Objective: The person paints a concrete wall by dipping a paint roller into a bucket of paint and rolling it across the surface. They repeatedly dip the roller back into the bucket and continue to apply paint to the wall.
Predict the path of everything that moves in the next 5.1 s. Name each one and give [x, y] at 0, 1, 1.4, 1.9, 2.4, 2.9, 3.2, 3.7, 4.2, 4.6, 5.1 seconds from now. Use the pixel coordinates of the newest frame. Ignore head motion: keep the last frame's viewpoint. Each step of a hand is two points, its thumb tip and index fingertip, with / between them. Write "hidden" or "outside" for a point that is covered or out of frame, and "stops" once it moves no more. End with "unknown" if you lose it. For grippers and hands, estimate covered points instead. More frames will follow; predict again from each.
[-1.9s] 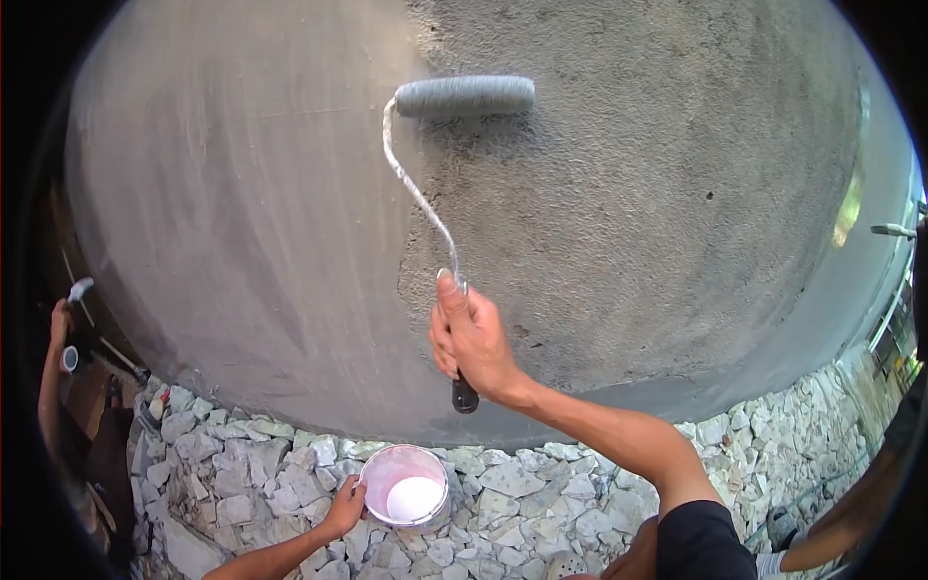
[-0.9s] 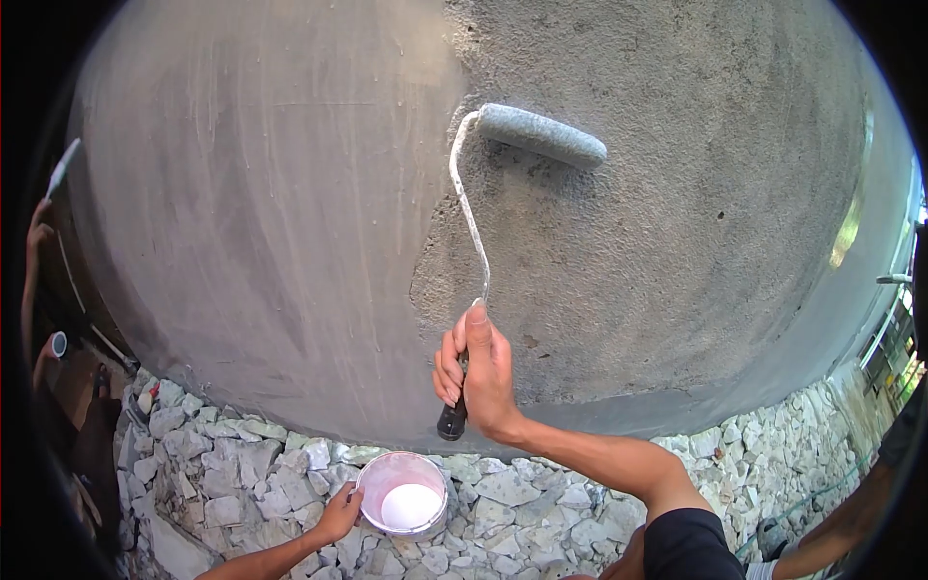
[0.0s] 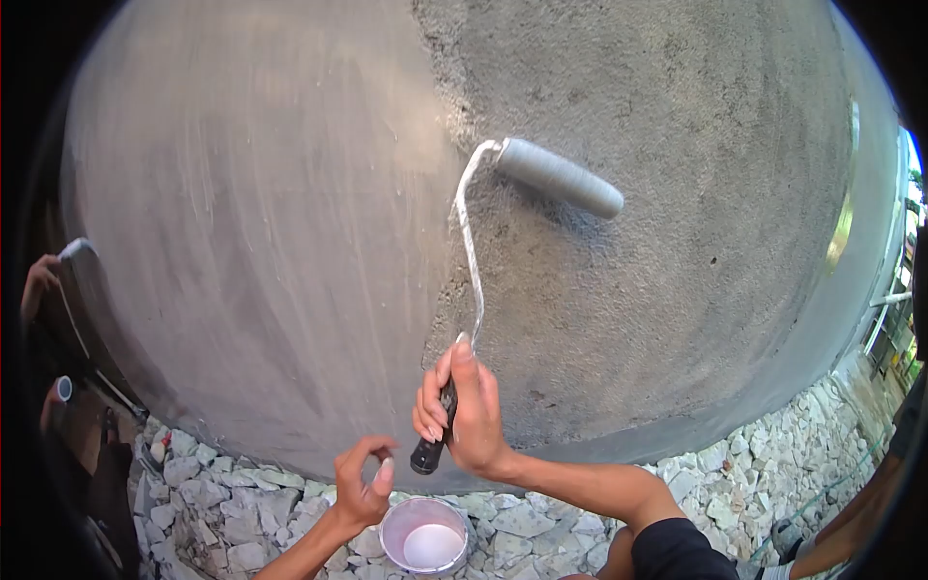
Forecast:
paint roller with black handle: [474, 273] [417, 245] [412, 287] [407, 274] [401, 266] [415, 400] [408, 358] [414, 388] [399, 303] [416, 435] [396, 368]
left hand: [393, 464]/[392, 449] [433, 376]/[464, 431] [415, 394]/[454, 431] [408, 392]/[444, 442] [395, 390]/[431, 447] [424, 481]/[449, 508] [406, 455]/[432, 498] [418, 471]/[443, 504] [397, 413]/[433, 464] [421, 498]/[446, 528] [397, 454]/[425, 492]
right hand: [467, 346]/[443, 381] [423, 328]/[432, 382] [417, 363]/[418, 398] [415, 352]/[413, 399] [404, 344]/[398, 400] [422, 455]/[426, 488] [411, 422]/[414, 465] [418, 440]/[424, 478] [395, 370]/[413, 424] [418, 474]/[429, 504] [398, 426]/[411, 464]

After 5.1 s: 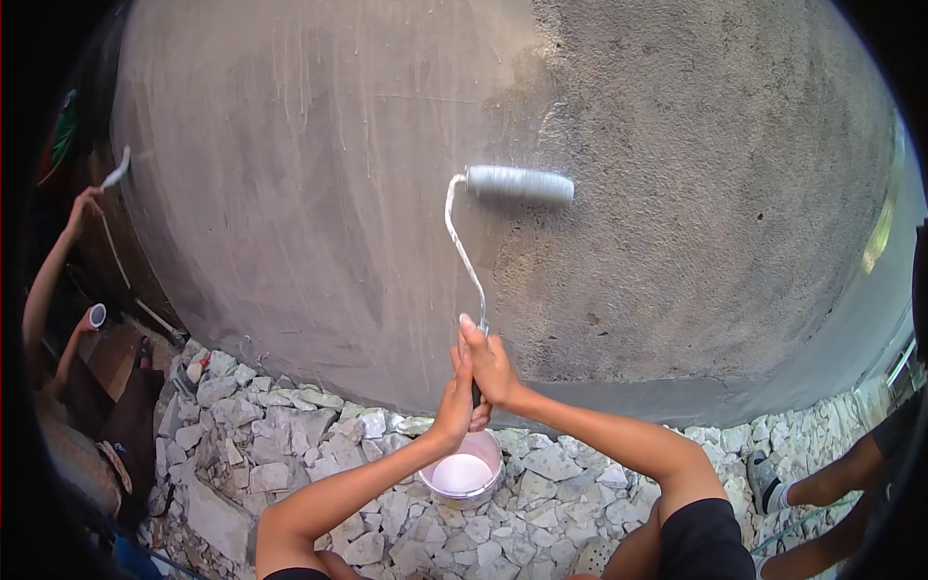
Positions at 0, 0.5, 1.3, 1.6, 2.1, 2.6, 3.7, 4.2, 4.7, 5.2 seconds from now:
paint roller with black handle: [470, 268] [467, 356] [464, 377] [467, 328] [460, 325] [451, 358] [420, 257] [429, 308] [417, 192] [434, 301]
left hand: [459, 354]/[478, 399] [458, 421]/[475, 459] [453, 444]/[470, 482] [452, 411]/[470, 450] [448, 404]/[470, 442] [449, 423]/[474, 458] [410, 350]/[433, 400] [426, 375]/[449, 417] [412, 293]/[443, 351] [440, 391]/[463, 432]
right hand: [465, 323]/[470, 366] [458, 393]/[466, 428] [448, 425]/[452, 446] [448, 389]/[456, 412] [447, 382]/[455, 407] [444, 401]/[454, 420] [413, 314]/[418, 328] [425, 349]/[433, 373] [408, 238]/[428, 246] [396, 375]/[398, 366]

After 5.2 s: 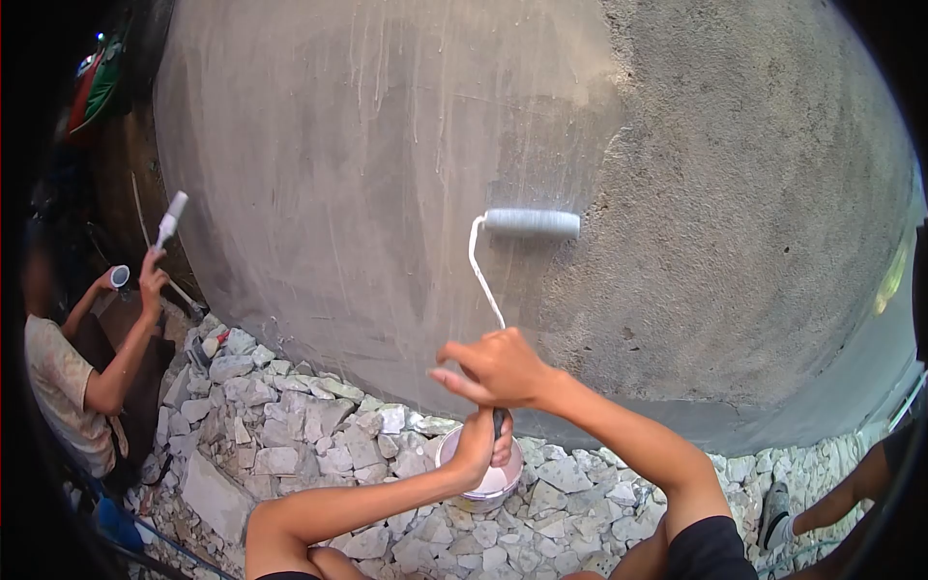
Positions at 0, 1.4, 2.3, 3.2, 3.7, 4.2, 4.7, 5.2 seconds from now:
paint roller with black handle: [490, 299] [459, 287] [454, 354] [418, 250] [427, 364] [407, 222] [432, 286] [399, 230]
left hand: [483, 388]/[500, 429] [452, 373]/[472, 416] [439, 428]/[448, 467] [433, 339]/[463, 384] [417, 429]/[431, 468] [373, 305]/[382, 355] [431, 364]/[454, 407] [395, 315]/[417, 360]
right hand: [448, 366]/[450, 357] [410, 338]/[435, 344] [408, 397]/[424, 403] [380, 294]/[405, 304] [389, 392]/[405, 401] [346, 243]/[366, 264] [393, 327]/[415, 337] [351, 270]/[375, 280]

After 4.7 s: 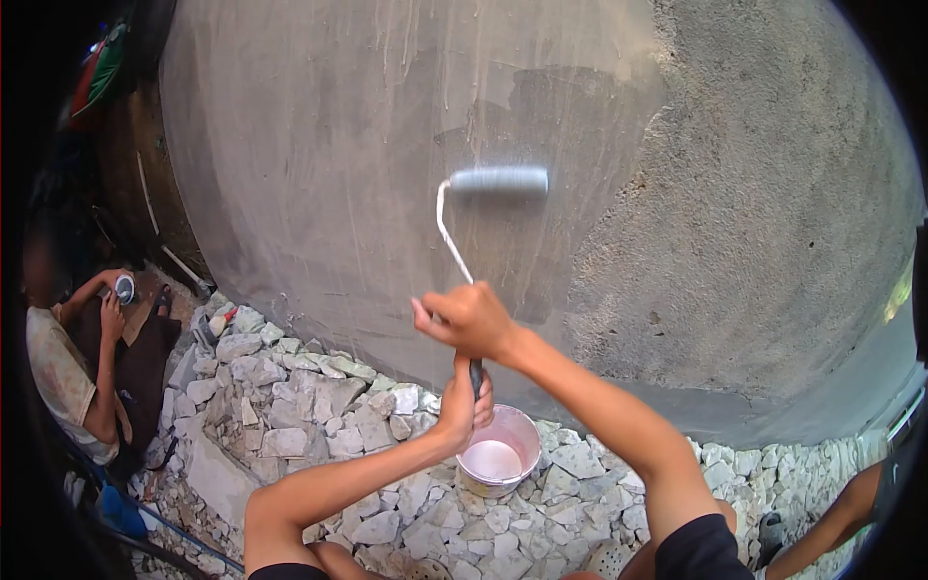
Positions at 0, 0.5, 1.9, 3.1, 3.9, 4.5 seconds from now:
paint roller with black handle: [460, 261] [427, 199] [459, 410] [545, 425] [547, 446] [541, 478]
small plastic paint bucket: [497, 451] [497, 451] [497, 451] [497, 451] [511, 446] [525, 472]
left hand: [456, 344]/[479, 390] [419, 291]/[442, 339] [454, 445]/[460, 483] [566, 498]/[544, 531] [479, 429]/[469, 436] [494, 467]/[482, 469]
right hand: [418, 304]/[442, 314] [375, 242]/[401, 253] [425, 417]/[436, 420] [581, 463]/[565, 444] [631, 467]/[602, 453] [616, 475]/[604, 465]

